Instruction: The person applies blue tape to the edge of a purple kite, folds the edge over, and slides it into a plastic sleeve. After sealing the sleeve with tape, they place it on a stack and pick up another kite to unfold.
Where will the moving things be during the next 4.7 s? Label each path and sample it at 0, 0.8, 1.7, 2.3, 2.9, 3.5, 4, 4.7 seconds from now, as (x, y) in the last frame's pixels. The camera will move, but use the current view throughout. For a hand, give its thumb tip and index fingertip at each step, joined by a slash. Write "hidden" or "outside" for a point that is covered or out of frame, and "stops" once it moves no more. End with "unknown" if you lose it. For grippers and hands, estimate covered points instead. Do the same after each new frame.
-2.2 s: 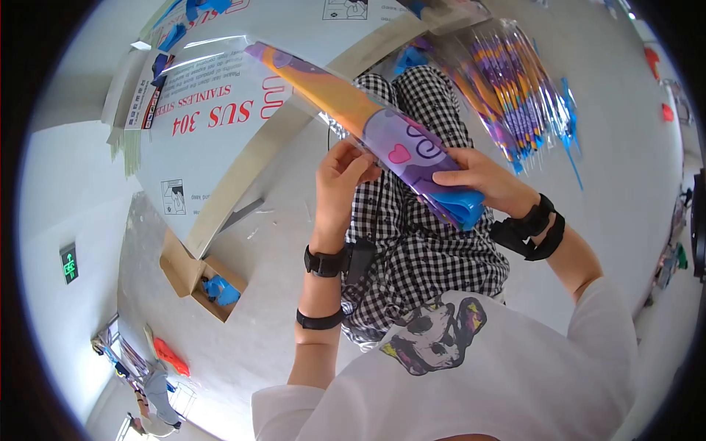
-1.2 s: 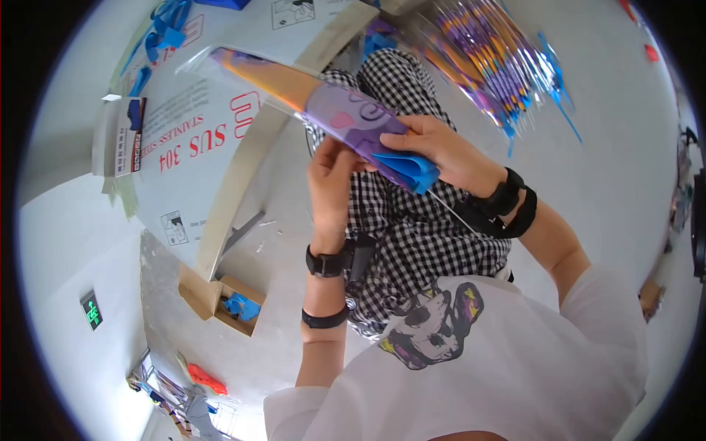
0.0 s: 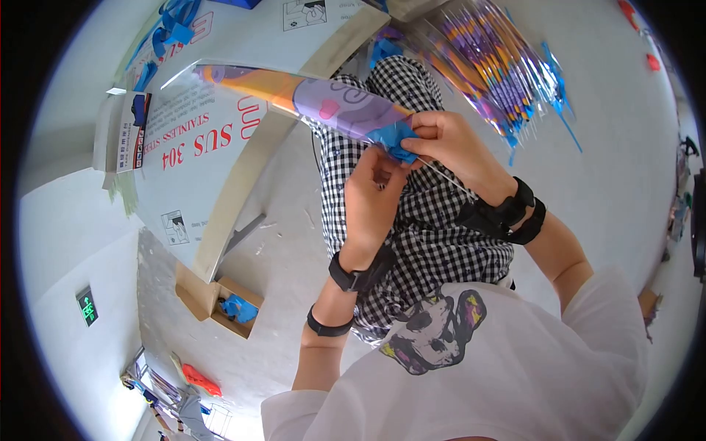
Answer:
folded purple kite with blue tail: (314, 99) (277, 39) (274, 106) (262, 102) (252, 102) (254, 117) stops
clear plastic sleeve: (303, 97) (273, 38) (275, 106) (273, 106) (269, 107) (268, 124) stops
left hand: (400, 167)/(396, 163) (393, 157)/(361, 124) (370, 163)/(363, 151) (378, 162)/(362, 139) (365, 170)/(353, 148) (369, 166)/(366, 158) (366, 170)/(364, 164) (367, 170)/(362, 167)
right hand: (404, 142)/(396, 135) (412, 137)/(398, 113) (409, 160)/(404, 148) (383, 149)/(383, 143) (376, 138)/(376, 118) (375, 156)/(372, 146) (377, 165)/(371, 141) (378, 162)/(370, 138)

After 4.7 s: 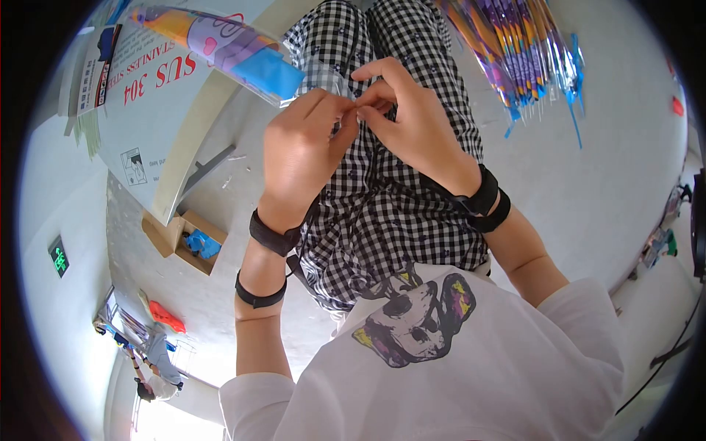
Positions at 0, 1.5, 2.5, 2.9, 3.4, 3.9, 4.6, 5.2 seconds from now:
folded purple kite with blue tail: (217, 44) (222, 43) (223, 41) (223, 34) (226, 31) (229, 38) (227, 51) (213, 58)
clear plastic sleeve: (234, 53) (238, 52) (239, 49) (240, 42) (247, 40) (249, 48) (247, 62) (229, 68)
thin clear adhesive backing strip: hidden hidden hidden (336, 124) hidden hidden (265, 151) (192, 219)
left hand: (350, 116)/(345, 111) (350, 113)/(342, 109) (349, 117)/(348, 111) (321, 146)/(312, 139) (192, 214)/(189, 214) (258, 148)/(258, 142) (253, 143)/(236, 125) (167, 215)/(154, 131)
right hand: (366, 108)/(362, 77) (360, 111)/(354, 84) (347, 89)/(356, 102) (353, 69)/(356, 85) (367, 72)/(366, 69) (382, 81)/(352, 84) (363, 123)/(360, 120) (356, 139)/(353, 133)

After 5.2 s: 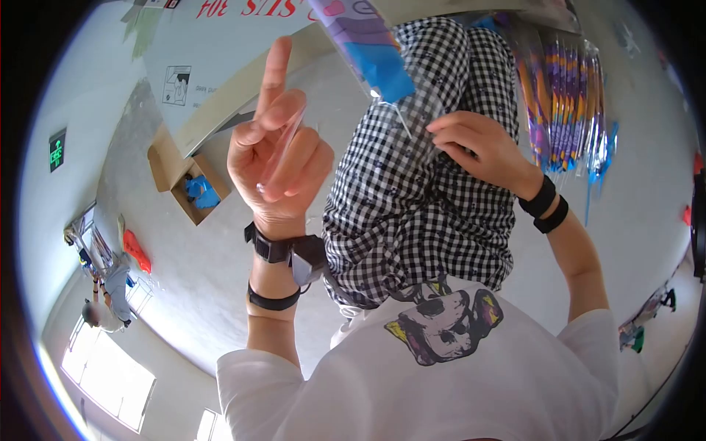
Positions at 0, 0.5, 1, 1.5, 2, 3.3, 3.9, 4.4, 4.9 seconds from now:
folded purple kite with blue tail: (344, 11) (356, 26) (351, 27) (343, 18) (338, 10) (608, 124) (606, 118) (606, 118) hidden
clear plastic sleeve: (356, 29) (366, 41) (362, 42) (353, 35) (349, 29) (606, 126) (605, 120) (605, 120) hidden
left hand: (254, 131)/(285, 37) (346, 128)/(356, 96) (382, 153)/(400, 145) (391, 149)/(391, 145) (388, 131)/(376, 130) (486, 82)/(482, 86) (492, 56)/(490, 56) (566, 164)/(548, 112) (297, 131)/(310, 110)
right hand: (441, 148)/(440, 142) (437, 149)/(439, 142) (442, 146)/(443, 137) (437, 124)/(437, 119) (425, 109)/(448, 90) (596, 190)/(598, 184) (558, 135)/(567, 134) (525, 139)/(526, 103) (289, 51)/(291, 5)

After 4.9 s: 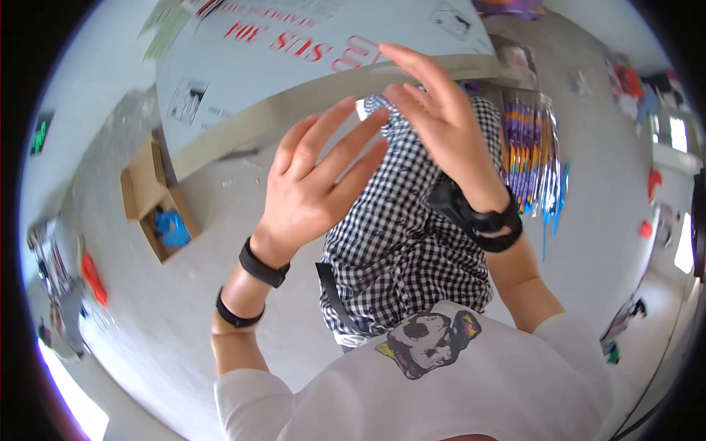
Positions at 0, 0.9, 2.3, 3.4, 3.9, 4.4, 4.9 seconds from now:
left hand: (355, 163)/(380, 147) (369, 215)/(399, 199) (392, 325)/(418, 344) (237, 158)/(238, 125) (301, 67)/(297, 40) (338, 37)/(326, 14) (344, 36)/(331, 12)
right hand: (383, 98)/(385, 62) (330, 237)/(322, 161) (416, 236)/(414, 166) unknown

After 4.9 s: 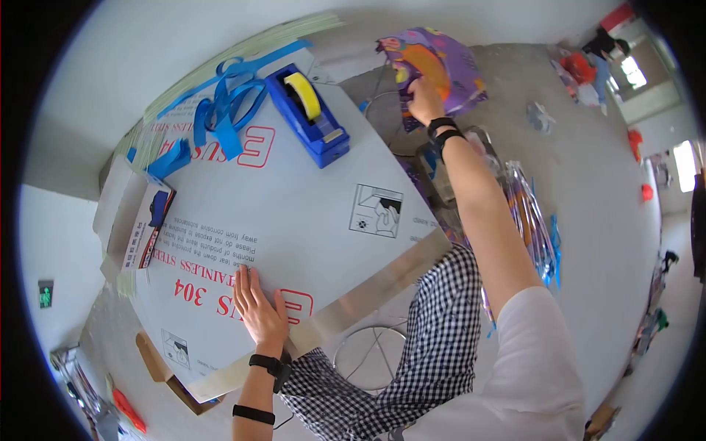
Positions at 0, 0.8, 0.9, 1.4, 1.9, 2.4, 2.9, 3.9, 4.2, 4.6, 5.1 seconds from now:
purple cartoon kite sheet: (432, 68) (434, 73) (433, 69) (428, 34) (375, 153) (312, 354) (272, 373) (292, 383) (284, 382) (278, 385) (271, 353)
right hand: (413, 100)/(410, 87) (426, 80)/(431, 81) (433, 73)/(435, 75) (470, 61)/(470, 60) (430, 259)/(429, 253) (337, 402)/(337, 381) (326, 370)/(329, 374) (337, 439)/(332, 430) (389, 416)/(384, 411) (427, 386)/(414, 382) (418, 349)/(411, 345)

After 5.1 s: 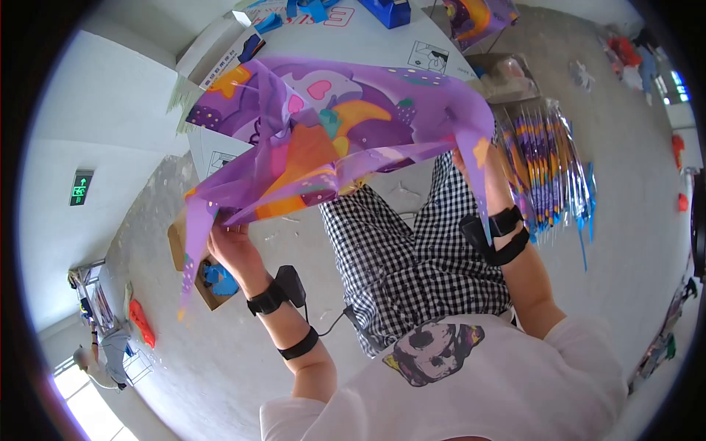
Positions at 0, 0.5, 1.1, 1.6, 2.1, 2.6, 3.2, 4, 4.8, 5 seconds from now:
purple cartoon kite sheet: (325, 138) (324, 161) (317, 142) (336, 114) (343, 122) (329, 164) (327, 247) (397, 53) (335, 98) (334, 101)
left hand: (209, 218)/(215, 201) (270, 222)/(253, 203) (203, 211)/(213, 192) (215, 195)/(211, 181) (260, 188)/(267, 184) (246, 207)/(247, 199) (256, 305)/(260, 275) (255, 98)/(253, 88) (293, 77)/(283, 60) (312, 89)/(304, 68)
right hand: (464, 137)/(458, 138) (405, 157)/(421, 117) (431, 70)/(427, 70) (492, 88)/(491, 84) (481, 102)/(475, 95) (458, 158)/(450, 160) (353, 153)/(317, 126) outside (361, 26)/(354, 17) (330, 41)/(333, 22)

